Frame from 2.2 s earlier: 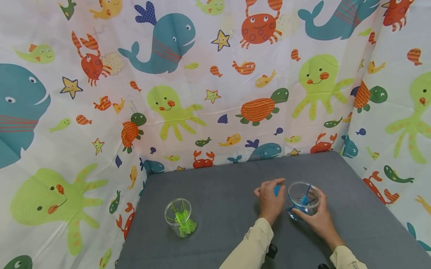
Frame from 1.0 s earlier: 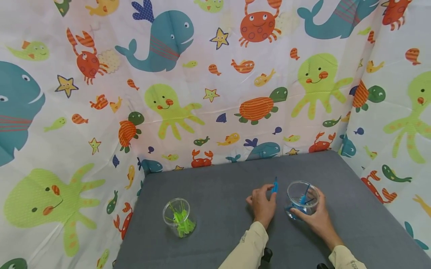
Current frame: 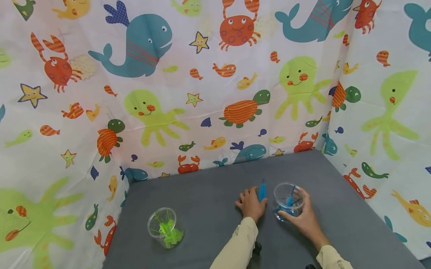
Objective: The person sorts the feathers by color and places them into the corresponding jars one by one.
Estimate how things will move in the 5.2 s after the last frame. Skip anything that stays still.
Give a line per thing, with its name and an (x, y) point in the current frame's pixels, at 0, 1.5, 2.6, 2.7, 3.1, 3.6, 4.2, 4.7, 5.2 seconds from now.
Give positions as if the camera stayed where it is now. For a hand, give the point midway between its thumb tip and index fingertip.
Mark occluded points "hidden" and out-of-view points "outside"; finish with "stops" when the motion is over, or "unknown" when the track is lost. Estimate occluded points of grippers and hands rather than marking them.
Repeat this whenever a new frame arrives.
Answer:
blue feather: (262, 191) (266, 189) (262, 180) (261, 179) (262, 172) (269, 170) (281, 178) (282, 182) (281, 196)
left hand: (262, 192) (264, 194) (260, 185) (261, 183) (263, 178) (271, 177) (283, 183) (284, 186) (284, 181)

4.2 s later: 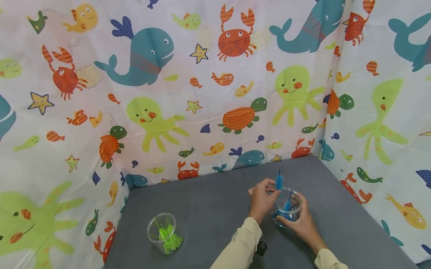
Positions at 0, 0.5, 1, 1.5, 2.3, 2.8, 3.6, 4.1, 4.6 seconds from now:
blue feather: (279, 182) (280, 186) (279, 200) (279, 199) (279, 195) (284, 207) hidden hidden hidden
left hand: (280, 187) (281, 190) (281, 185) (280, 183) (278, 178) (275, 180) (253, 204) (218, 223) (193, 236)

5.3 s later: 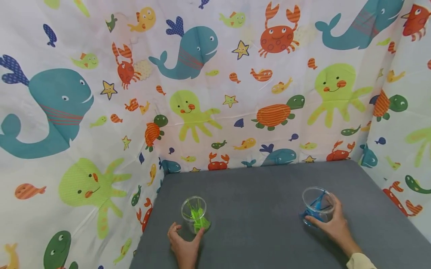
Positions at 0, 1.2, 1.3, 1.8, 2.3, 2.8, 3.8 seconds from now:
clear jar with blue feathers: (317, 206) (308, 207) (306, 207) (296, 209) (284, 210) (277, 212) hidden
clear jar with green feathers: (196, 214) (204, 212) (205, 212) (214, 211) (224, 211) (226, 210) hidden
left hand: (194, 225) (202, 214) (204, 214) (211, 213) (220, 213) (223, 212) unknown
right hand: (320, 203) (311, 207) (309, 207) (299, 208) (289, 210) (281, 212) unknown

